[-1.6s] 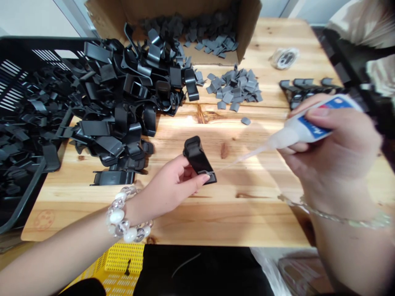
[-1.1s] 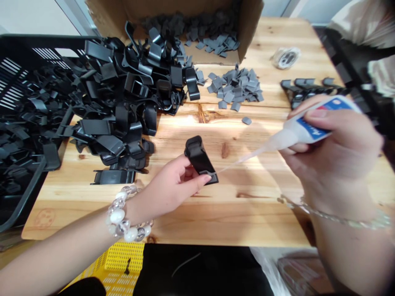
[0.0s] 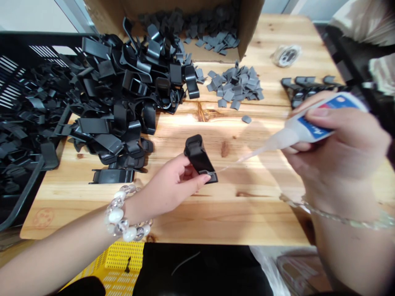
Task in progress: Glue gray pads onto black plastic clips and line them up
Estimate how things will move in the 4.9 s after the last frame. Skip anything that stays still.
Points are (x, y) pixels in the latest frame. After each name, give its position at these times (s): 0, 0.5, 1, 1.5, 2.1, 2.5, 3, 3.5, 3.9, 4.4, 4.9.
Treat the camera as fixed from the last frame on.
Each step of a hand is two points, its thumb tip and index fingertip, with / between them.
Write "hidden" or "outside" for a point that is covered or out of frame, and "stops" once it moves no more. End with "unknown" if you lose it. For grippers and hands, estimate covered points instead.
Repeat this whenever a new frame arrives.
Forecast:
white glue bottle with blue label: (317, 123) (319, 122) (326, 120) (330, 119) (327, 107) (294, 100) (241, 156) (303, 173) outside outside (389, 100)
black plastic clip: (201, 159) (201, 158) (199, 159) (198, 159) (196, 159) (196, 159) (209, 188) (256, 179) (392, 144) (367, 145) (385, 145)
left hand: (210, 177)/(208, 173) (210, 177)/(208, 171) (210, 175)/(207, 172) (209, 175)/(208, 170) (209, 173)/(207, 170) (207, 174)/(206, 171) (203, 205)/(198, 204) (213, 180)/(210, 171) (214, 177)/(207, 167) (213, 175)/(207, 170) (220, 179)/(210, 175)
right hand: (307, 117)/(319, 124) (310, 118)/(320, 123) (322, 115)/(338, 121) (333, 107)/(348, 125) (352, 87)/(339, 115) (294, 107)/(286, 107) (224, 177)/(217, 168) (289, 191)/(281, 176) outside (384, 152)/(373, 150) (359, 109)/(356, 107)

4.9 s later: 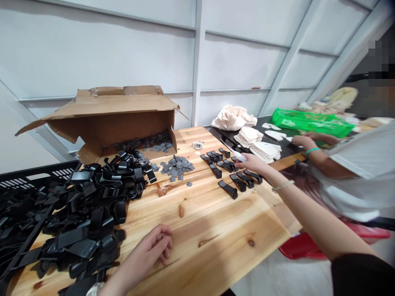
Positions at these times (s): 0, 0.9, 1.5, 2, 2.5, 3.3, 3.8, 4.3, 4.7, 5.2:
white glue bottle with blue label: (240, 157) (246, 160) (252, 163) (227, 185) (208, 181) (180, 176) (189, 181) (182, 202) (183, 204) (179, 222)
black plastic clip: hidden hidden hidden hidden hidden hidden (161, 228) (161, 230) (166, 243) (166, 246)
small gray pad: hidden hidden hidden hidden hidden hidden (180, 193) (170, 219) (169, 225) (172, 231)
left hand: (175, 235)/(174, 238) (177, 245)/(176, 249) (174, 241)/(175, 244) (173, 244)/(176, 247) (158, 236)/(165, 233) (128, 224)/(132, 210) (159, 238)/(161, 218) (165, 237)/(163, 219) (161, 241)/(165, 229) (165, 248)/(171, 237)

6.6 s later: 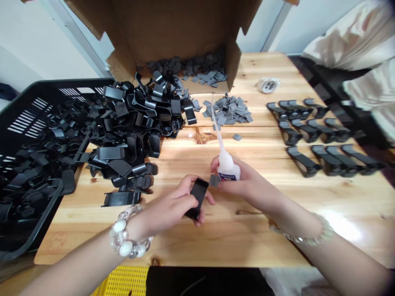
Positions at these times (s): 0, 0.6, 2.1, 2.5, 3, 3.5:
white glue bottle with blue label: (228, 168) (220, 184) (269, 129) (291, 129) (287, 146) (290, 148)
black plastic clip: (197, 198) (199, 206) (199, 188) (196, 186) (205, 197) (207, 198)
small gray pad: (214, 180) (205, 198) (200, 190) (196, 187) (204, 198) (206, 199)
left hand: (200, 199)/(205, 187) (207, 209)/(220, 190) (202, 183)/(203, 168) (202, 184)/(200, 171) (210, 196)/(208, 181) (211, 199)/(210, 182)
right hand: (217, 185)/(214, 171) (209, 194)/(206, 192) (273, 123)/(264, 133) (289, 121)/(296, 135) (273, 143)/(278, 138) (274, 146)/(280, 140)

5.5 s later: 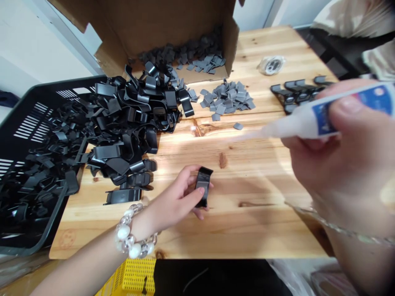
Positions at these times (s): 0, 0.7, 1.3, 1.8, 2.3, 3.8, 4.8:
white glue bottle with blue label: hidden (227, 171) (233, 167) (229, 172) (226, 172) (254, 162) (243, 161)
black plastic clip: (202, 187) (202, 183) (204, 185) (203, 187) (203, 187) (196, 193) (192, 198)
small gray pad: (202, 187) (202, 184) (208, 176) (206, 176) (206, 176) (198, 183) (196, 185)
left hand: (207, 187)/(204, 171) (204, 187)/(202, 166) (205, 188)/(208, 171) (205, 190)/(208, 172) (205, 190)/(207, 173) (204, 185)/(207, 186) (204, 186)/(205, 189)

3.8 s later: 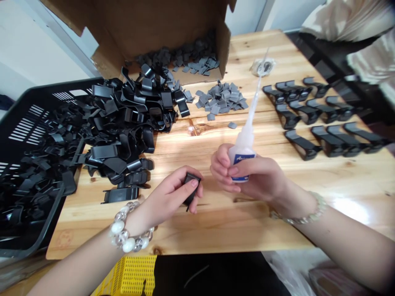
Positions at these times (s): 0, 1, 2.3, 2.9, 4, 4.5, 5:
white glue bottle with blue label: (243, 156) (234, 157) (223, 162) (306, 116) (236, 101) (214, 108) (223, 109)
black plastic clip: (191, 189) (187, 193) (185, 183) (244, 132) hidden hidden (336, 181)
small gray pad: (193, 179) (191, 181) (188, 171) (236, 119) hidden hidden (319, 169)
left hand: (199, 181)/(202, 182) (198, 182)/(200, 184) (187, 168)/(195, 170) (186, 167)/(192, 157) (193, 177)/(197, 172) (144, 164)/(152, 161) (150, 166)/(158, 157)
right hand: (228, 176)/(230, 167) (226, 173)/(228, 166) (208, 174)/(212, 169) (256, 141)/(261, 131) (228, 116)/(229, 112) (218, 116)/(212, 112) (207, 126)/(211, 121)

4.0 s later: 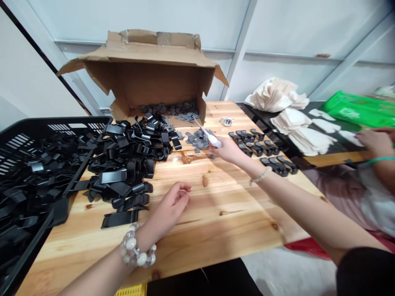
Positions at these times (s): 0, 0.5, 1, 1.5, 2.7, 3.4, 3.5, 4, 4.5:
white glue bottle with blue label: (214, 141) (200, 144) (207, 146) (217, 166) (218, 172) (216, 177) (216, 176) (209, 186) (209, 185)
black plastic clip: hidden hidden hidden (166, 182) (191, 179) (183, 190) (185, 194) (193, 201) (194, 198)
small gray pad: hidden hidden (196, 153) (203, 173) (203, 181) (201, 189) (201, 189) (196, 199) (196, 199)
left hand: (189, 194)/(192, 190) (149, 185)/(153, 184) (153, 187)/(159, 180) (167, 184)/(169, 176) (183, 188)/(185, 186) (180, 194)/(184, 183) (181, 197)/(187, 183) (189, 206)/(196, 189) (191, 197)/(194, 183)
right hand: (210, 150)/(211, 147) (203, 150)/(199, 147) (197, 156)/(199, 153) (203, 174)/(206, 172) (204, 180)/(206, 179) (202, 190)/(205, 188) (203, 190)/(206, 188) (198, 199)/(198, 197) (197, 202)/(199, 195)

